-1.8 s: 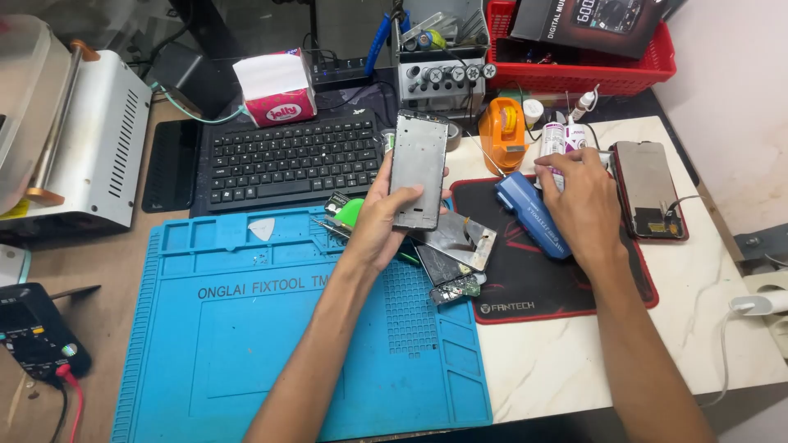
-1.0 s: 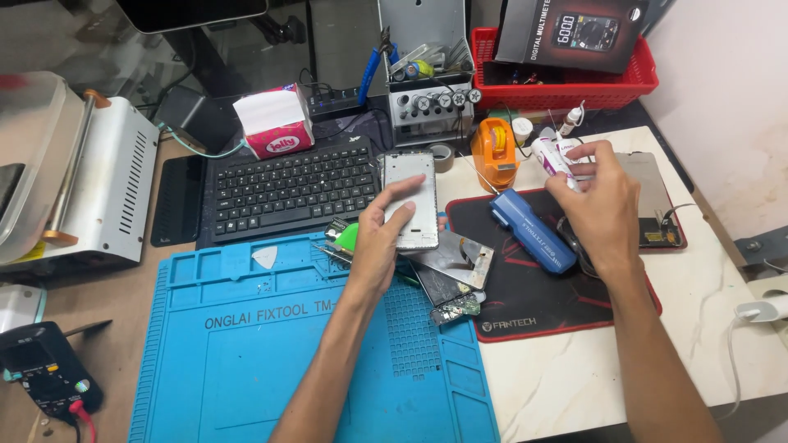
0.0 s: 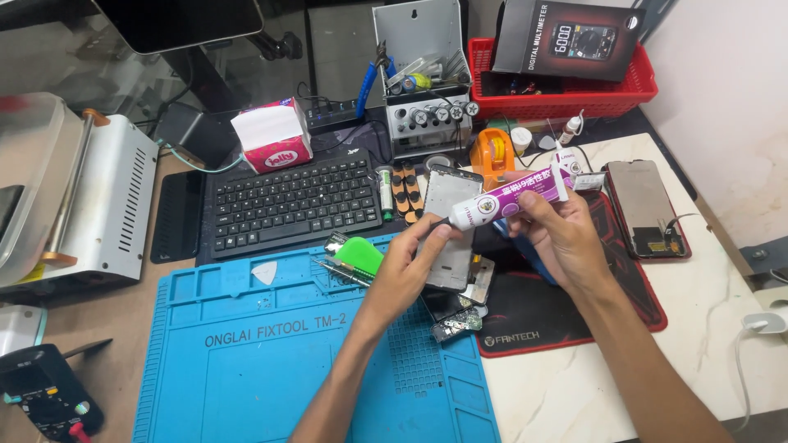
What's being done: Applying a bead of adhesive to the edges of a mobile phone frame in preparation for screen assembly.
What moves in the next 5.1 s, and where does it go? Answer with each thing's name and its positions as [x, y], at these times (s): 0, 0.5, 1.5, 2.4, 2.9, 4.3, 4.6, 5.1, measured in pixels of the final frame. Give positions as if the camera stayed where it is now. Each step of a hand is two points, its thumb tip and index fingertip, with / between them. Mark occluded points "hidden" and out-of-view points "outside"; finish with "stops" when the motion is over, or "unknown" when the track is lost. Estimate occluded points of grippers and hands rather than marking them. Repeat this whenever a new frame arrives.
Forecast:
grey phone frame: [448, 229] [467, 235] [431, 223] [410, 217] [452, 236] [431, 229] [504, 261] [475, 295]
purple and white glue tube: [508, 199] [525, 217] [526, 233] [546, 228] [503, 250] [538, 223] [575, 203] [535, 230]
small black glue cap: [440, 223] [442, 226] [447, 233] [399, 217] [464, 237] hidden hidden hidden
left hand: [450, 228]/[464, 244] [461, 234]/[478, 254] [423, 211]/[428, 251] [394, 197]/[402, 240] [467, 231]/[472, 258] [423, 224]/[404, 199] [390, 208]/[461, 241] [460, 247]/[505, 259]
right hand: [520, 191]/[507, 177] [579, 186]/[497, 196] [500, 227]/[486, 212] [512, 225]/[505, 201] [461, 251]/[472, 237] [483, 226]/[521, 194] [517, 199]/[558, 174] [484, 236]/[508, 204]

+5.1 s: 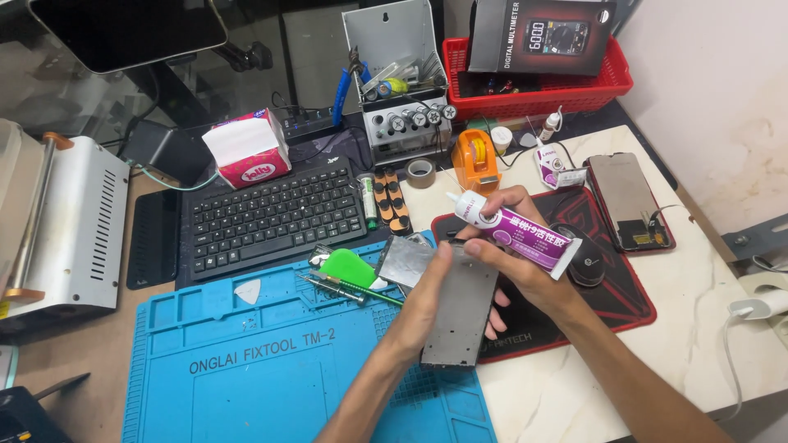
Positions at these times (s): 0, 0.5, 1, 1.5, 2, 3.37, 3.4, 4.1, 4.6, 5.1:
grey phone frame: [462, 304] [426, 264] [455, 235] [462, 251] stops
purple and white glue tube: [517, 234] [554, 201] [549, 211] [502, 250] [495, 252] stops
left hand: [443, 256]/[490, 264] [379, 226]/[445, 229] [449, 276]/[430, 200] [446, 278]/[446, 208] [441, 282]/[442, 211] [438, 295]/[446, 212] stops
right hand: [467, 244]/[489, 209] [604, 188]/[535, 166] [580, 195]/[521, 185] [496, 247]/[474, 225] [482, 250]/[468, 226] stops

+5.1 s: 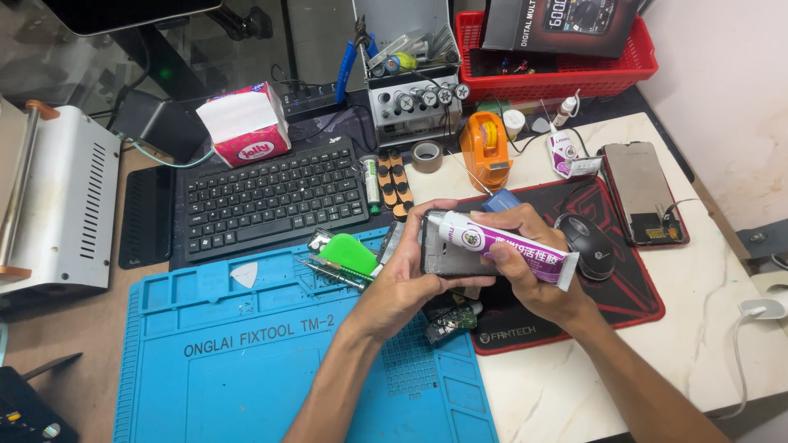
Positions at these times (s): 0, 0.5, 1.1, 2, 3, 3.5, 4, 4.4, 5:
left hand: [441, 290]/[457, 202] [441, 291]/[457, 203] [441, 292]/[459, 202] [438, 291]/[456, 200] [424, 289]/[460, 199] stops

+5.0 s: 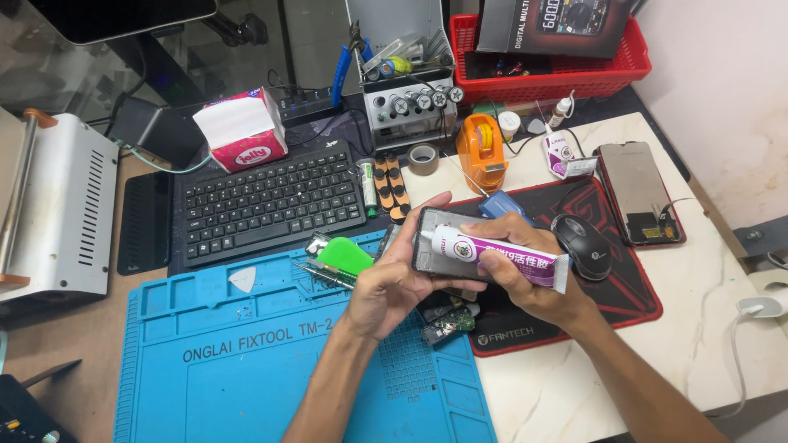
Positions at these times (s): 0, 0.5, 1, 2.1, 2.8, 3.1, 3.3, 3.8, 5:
right hand: [487, 249]/[472, 231] [486, 252]/[471, 233] [485, 250]/[469, 233] [486, 249]/[468, 232] [485, 250]/[469, 234] [484, 253]/[469, 238] [482, 255]/[467, 240] [480, 255]/[463, 237] [478, 260]/[461, 245]

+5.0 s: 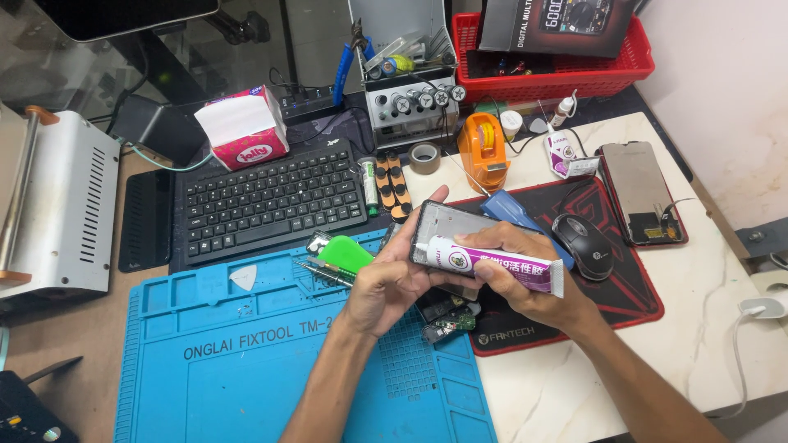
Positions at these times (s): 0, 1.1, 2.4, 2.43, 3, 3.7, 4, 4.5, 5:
grey phone frame: [473, 244] [474, 244] [472, 245] [472, 245] [467, 242] [427, 217] [417, 227] [407, 236] [411, 245]
purple and white glue tube: [494, 265] [491, 270] [494, 272] [494, 272] [502, 267] [575, 202] [572, 196] [554, 177] [513, 240]
left hand: [415, 292]/[449, 191] [414, 293]/[442, 197] [410, 294]/[446, 190] [409, 294]/[446, 190] [407, 285]/[443, 190] [371, 209]/[389, 188] [376, 230]/[407, 186] [357, 207]/[401, 189] [387, 213]/[426, 204]
right hand: [480, 260]/[462, 245] [476, 263]/[457, 251] [476, 264]/[460, 256] [476, 264]/[461, 256] [492, 265]/[472, 247] [600, 194]/[557, 170] [600, 190]/[555, 161] [591, 171]/[540, 153] [531, 233]/[499, 215]

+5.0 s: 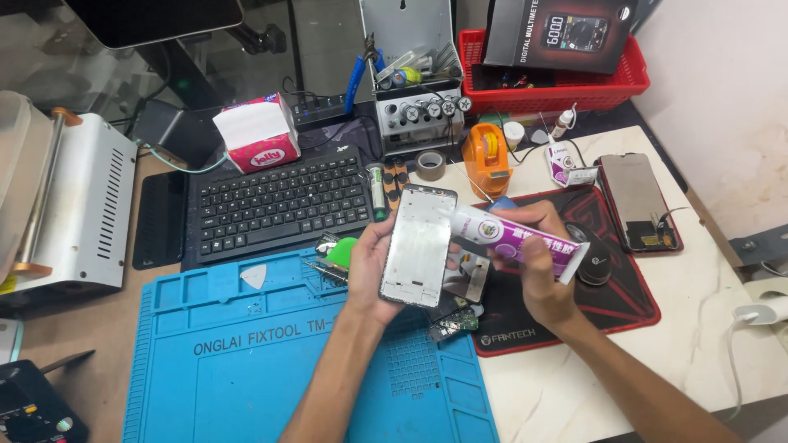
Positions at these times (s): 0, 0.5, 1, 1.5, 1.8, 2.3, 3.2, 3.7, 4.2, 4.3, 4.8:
grey phone frame: [419, 246] [436, 255] stops
purple and white glue tube: [517, 241] [491, 261] [491, 260] [490, 261] [489, 258] [488, 261] [487, 259] [486, 261] stops
left hand: [397, 215]/[434, 207] [410, 228]/[436, 212] stops
right hand: [535, 234]/[503, 218] [494, 255]/[480, 235] [494, 255]/[478, 236] [491, 255]/[476, 235] [490, 254]/[474, 236] [489, 255]/[476, 239] [488, 254]/[471, 239] [486, 255]/[470, 239] stops

